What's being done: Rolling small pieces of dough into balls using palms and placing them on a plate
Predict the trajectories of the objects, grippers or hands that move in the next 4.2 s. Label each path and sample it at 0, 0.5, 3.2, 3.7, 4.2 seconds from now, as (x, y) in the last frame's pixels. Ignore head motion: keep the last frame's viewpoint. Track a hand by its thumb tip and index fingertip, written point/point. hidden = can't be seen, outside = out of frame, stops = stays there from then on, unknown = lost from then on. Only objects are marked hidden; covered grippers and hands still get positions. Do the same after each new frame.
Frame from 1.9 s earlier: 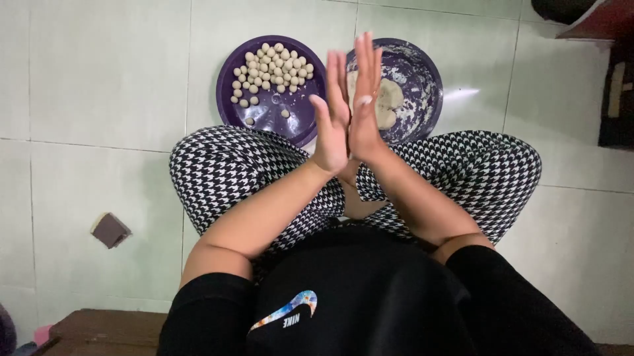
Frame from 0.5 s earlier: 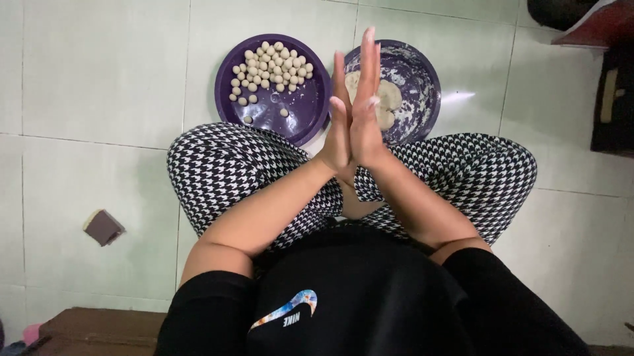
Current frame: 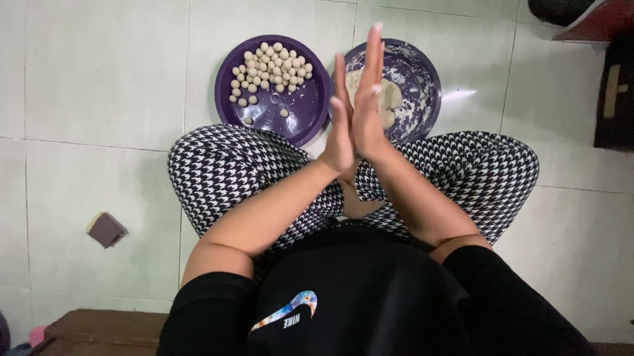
left hand: (331, 99)/(339, 59) (321, 94)/(330, 55) (321, 100)/(334, 56) (308, 98)/(335, 61) (314, 99)/(322, 59)
right hand: (374, 105)/(367, 38) (373, 104)/(365, 37) (380, 101)/(376, 37) (374, 88)/(376, 35) (376, 96)/(376, 39)

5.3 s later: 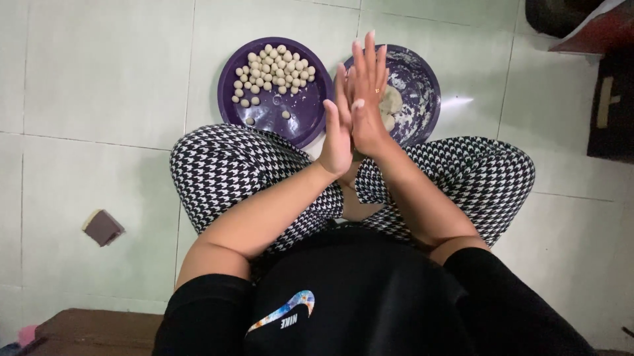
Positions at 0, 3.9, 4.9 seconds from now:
small dough ball: hidden (341, 131) (288, 77)
left hand: (321, 99)/(340, 64) (314, 97)/(315, 47) (289, 88)/(282, 73)
right hand: (360, 114)/(360, 51) (374, 121)/(361, 56) (291, 67)/(284, 66)

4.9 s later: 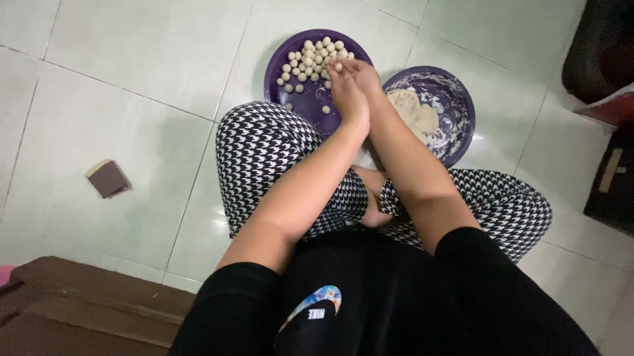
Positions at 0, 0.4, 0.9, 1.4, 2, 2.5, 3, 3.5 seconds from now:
left hand: (336, 78)/(331, 63) (326, 63)/(326, 58) (393, 95)/(399, 93) (390, 98)/(396, 102) (394, 99)/(392, 105) (390, 107)/(390, 114) (418, 113)/(426, 104) (435, 120)/(431, 101)
right hand: (349, 58)/(340, 56) (369, 60)/(357, 56) (426, 109)/(424, 105) (405, 112)/(411, 100) (411, 105)/(406, 106) (398, 120)/(401, 114) (425, 118)/(426, 109) (436, 117)/(446, 104)

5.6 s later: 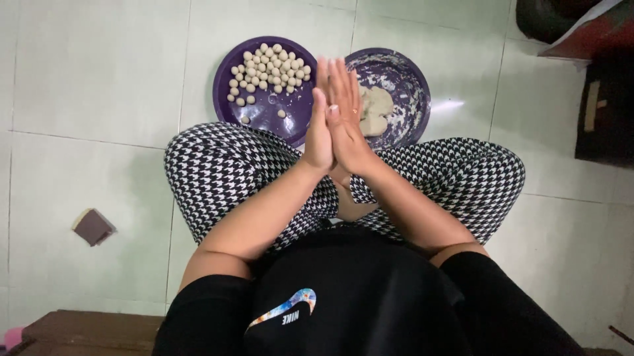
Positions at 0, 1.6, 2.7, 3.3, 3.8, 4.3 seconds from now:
left hand: (316, 89)/(320, 57) (282, 102)/(309, 65) (318, 99)/(327, 69) (320, 116)/(316, 59) (317, 111)/(320, 55) (344, 94)/(331, 60)
right hand: (355, 102)/(353, 63) (355, 115)/(347, 63) (361, 84)/(367, 47) (371, 105)/(373, 59) (378, 110)/(378, 56) (401, 94)/(398, 32)

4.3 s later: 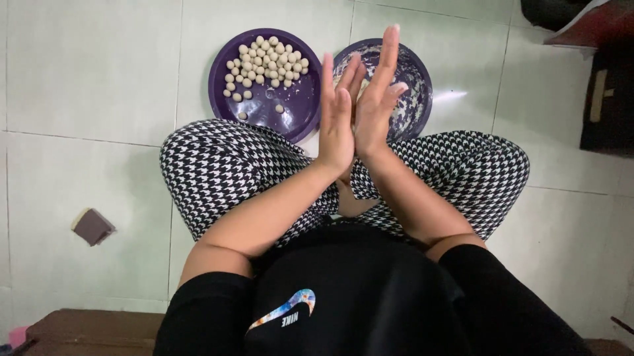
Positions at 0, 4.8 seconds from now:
right hand: (400, 91)/(396, 26) (377, 88)/(377, 36)

